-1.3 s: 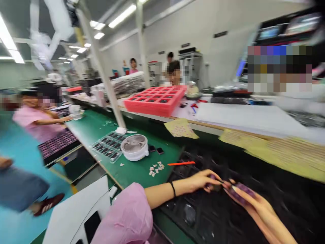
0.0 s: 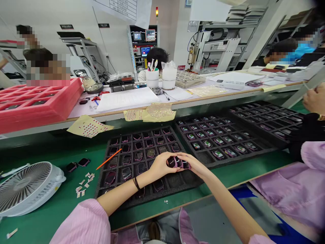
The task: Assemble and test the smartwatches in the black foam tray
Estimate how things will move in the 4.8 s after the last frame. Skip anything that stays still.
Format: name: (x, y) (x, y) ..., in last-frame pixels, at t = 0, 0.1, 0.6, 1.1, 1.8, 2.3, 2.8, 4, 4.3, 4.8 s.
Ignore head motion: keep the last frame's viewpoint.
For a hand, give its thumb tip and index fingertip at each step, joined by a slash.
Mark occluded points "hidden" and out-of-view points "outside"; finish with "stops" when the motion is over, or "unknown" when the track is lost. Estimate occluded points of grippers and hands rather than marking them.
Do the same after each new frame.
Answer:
purple smartwatch: (185, 163) (187, 160) hidden hidden (176, 181) (178, 181) (174, 180) (185, 178) stops
purple smartwatch: (172, 162) (174, 167) hidden hidden hidden (146, 185) (142, 192) (166, 184) (172, 181) (172, 181)
left hand: (179, 170)/(178, 157) (177, 175)/(179, 163) (190, 183)/(187, 171) (184, 183)/(184, 171) (161, 191)/(160, 181) (148, 192)/(149, 181) (142, 199)/(146, 188) (132, 182)/(139, 172) (133, 176)/(140, 169) (134, 175)/(139, 170)
right hand: (179, 156)/(174, 154) (181, 152)/(175, 152) (175, 154)/(172, 149) (185, 163)/(179, 158) (169, 167)/(164, 160) (175, 185)/(174, 182) (171, 184)/(167, 178) (145, 183)/(136, 178) (138, 187)/(133, 175) (139, 181)/(132, 173)

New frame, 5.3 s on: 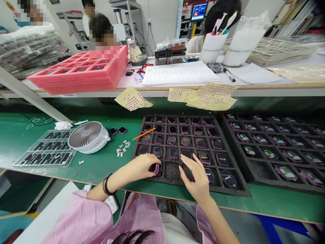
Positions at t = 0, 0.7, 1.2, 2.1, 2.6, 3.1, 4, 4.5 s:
stack of purple smartwatches: (155, 168) (140, 168) (140, 167) (166, 160) (167, 158) (171, 157) (170, 163) (174, 164)
left hand: (153, 173)/(162, 165) (137, 171)/(145, 165) (137, 171)/(145, 163) (125, 147)/(126, 146) (128, 146)/(127, 147) (161, 153)/(160, 153) (164, 165)/(159, 159) (164, 154)/(162, 153)
right hand: (182, 169)/(181, 160) (183, 170)/(177, 165) (174, 170)/(168, 165) (169, 153)/(160, 150) (171, 152)/(162, 147) (173, 152)/(168, 144) (170, 159)/(166, 146) (177, 159)/(173, 145)

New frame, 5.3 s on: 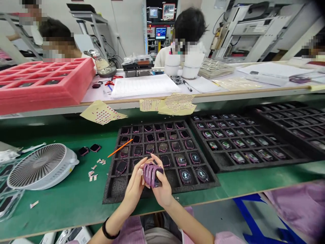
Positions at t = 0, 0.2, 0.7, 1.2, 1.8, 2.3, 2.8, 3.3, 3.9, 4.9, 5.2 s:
stack of purple smartwatches: (152, 176) (151, 176) (150, 176) (153, 170) (148, 177) (147, 178) (144, 184) (144, 181) (139, 192) (144, 182) (142, 184)
left hand: (140, 169)/(146, 160) (141, 169)/(145, 159) (126, 169)/(131, 161) (106, 180)/(108, 178) (137, 186)/(143, 189) (138, 188)/(142, 188) (138, 192)/(142, 189) (139, 192)/(139, 192) (135, 197)/(128, 183) (130, 189)/(135, 185) (131, 188)/(137, 186)
right hand: (156, 171)/(150, 156) (157, 171)/(150, 157) (153, 168)/(150, 155) (156, 162)/(151, 151) (148, 166)/(134, 164) (145, 167)/(138, 173) (143, 173)/(139, 182) (142, 171)/(138, 183) (137, 183)/(130, 174) (142, 171)/(131, 167) (141, 173)/(135, 186)

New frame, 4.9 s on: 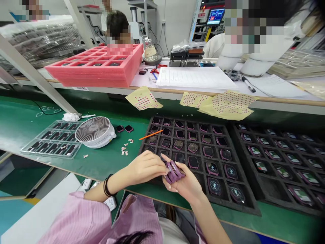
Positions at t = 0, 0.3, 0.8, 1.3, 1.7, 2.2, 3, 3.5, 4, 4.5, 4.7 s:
stack of purple smartwatches: (174, 172) (173, 174) (174, 183) (170, 180) (172, 174) (173, 173) (172, 182) (178, 170) (184, 139) (183, 141) (185, 144)
left hand: (163, 173)/(168, 172) (163, 173)/(169, 173) (167, 181)/(169, 180) (149, 150)/(145, 151) (132, 142)/(132, 142) (158, 169)/(166, 167) (170, 178)/(171, 175) (175, 172)/(179, 159) (180, 145)/(189, 136) (184, 148)/(188, 137) (188, 151)/(190, 139)
right hand: (174, 161)/(162, 154) (173, 163)/(166, 172) (171, 170)/(162, 173) (170, 168)/(160, 159) (174, 164)/(164, 155) (174, 161)/(160, 156) (172, 169)/(163, 182) (177, 162)/(170, 153) (180, 140)/(186, 124) (185, 141)/(181, 130) (185, 144)/(181, 140)

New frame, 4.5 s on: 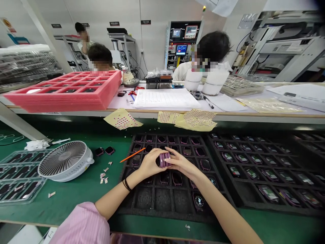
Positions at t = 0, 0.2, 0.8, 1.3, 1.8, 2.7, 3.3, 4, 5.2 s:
stack of purple smartwatches: (165, 159) (166, 162) (167, 157) (166, 157) (166, 158) (165, 157) (166, 158) (166, 158) (158, 189)
left hand: (167, 166)/(168, 154) (170, 170)/(170, 157) (169, 165)/(167, 150) (156, 150)/(160, 148) (158, 154)/(160, 148) (159, 151)/(161, 147) (159, 152)/(161, 147) (159, 151)/(161, 146) (131, 199)/(135, 185)
right hand: (165, 159)/(163, 148) (165, 163)/(162, 159) (166, 157)/(165, 153) (166, 157)/(166, 152) (165, 159)/(165, 154) (164, 158)/(165, 153) (164, 158)/(165, 153) (164, 158)/(165, 154) (150, 201)/(151, 182)

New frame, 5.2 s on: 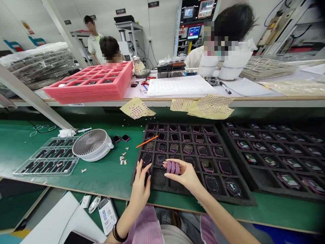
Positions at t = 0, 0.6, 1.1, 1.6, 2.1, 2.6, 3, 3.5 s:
orange pry stick: (147, 142) (147, 142) (147, 142) (147, 142) (151, 138) (132, 145) (157, 163) (170, 162)
stack of purple smartwatches: (173, 167) (176, 178) hidden hidden hidden hidden hidden hidden
purple smartwatch: (147, 159) (147, 159) (147, 159) (147, 159) (147, 159) (145, 158) (167, 154) (177, 159)
left hand: (148, 176)/(151, 165) (171, 183)/(177, 168) (171, 183)/(175, 166) (155, 174)/(161, 166) (147, 140)/(148, 142) (130, 150)/(133, 147) (155, 163)/(156, 167) (169, 162)/(169, 173)
right hand: (166, 177)/(166, 162) (171, 182)/(165, 169) (190, 173)/(185, 161) (181, 184)/(179, 167) (153, 161)/(152, 158) (141, 163)/(143, 157) (163, 149)/(163, 147) (174, 150)/(173, 153)

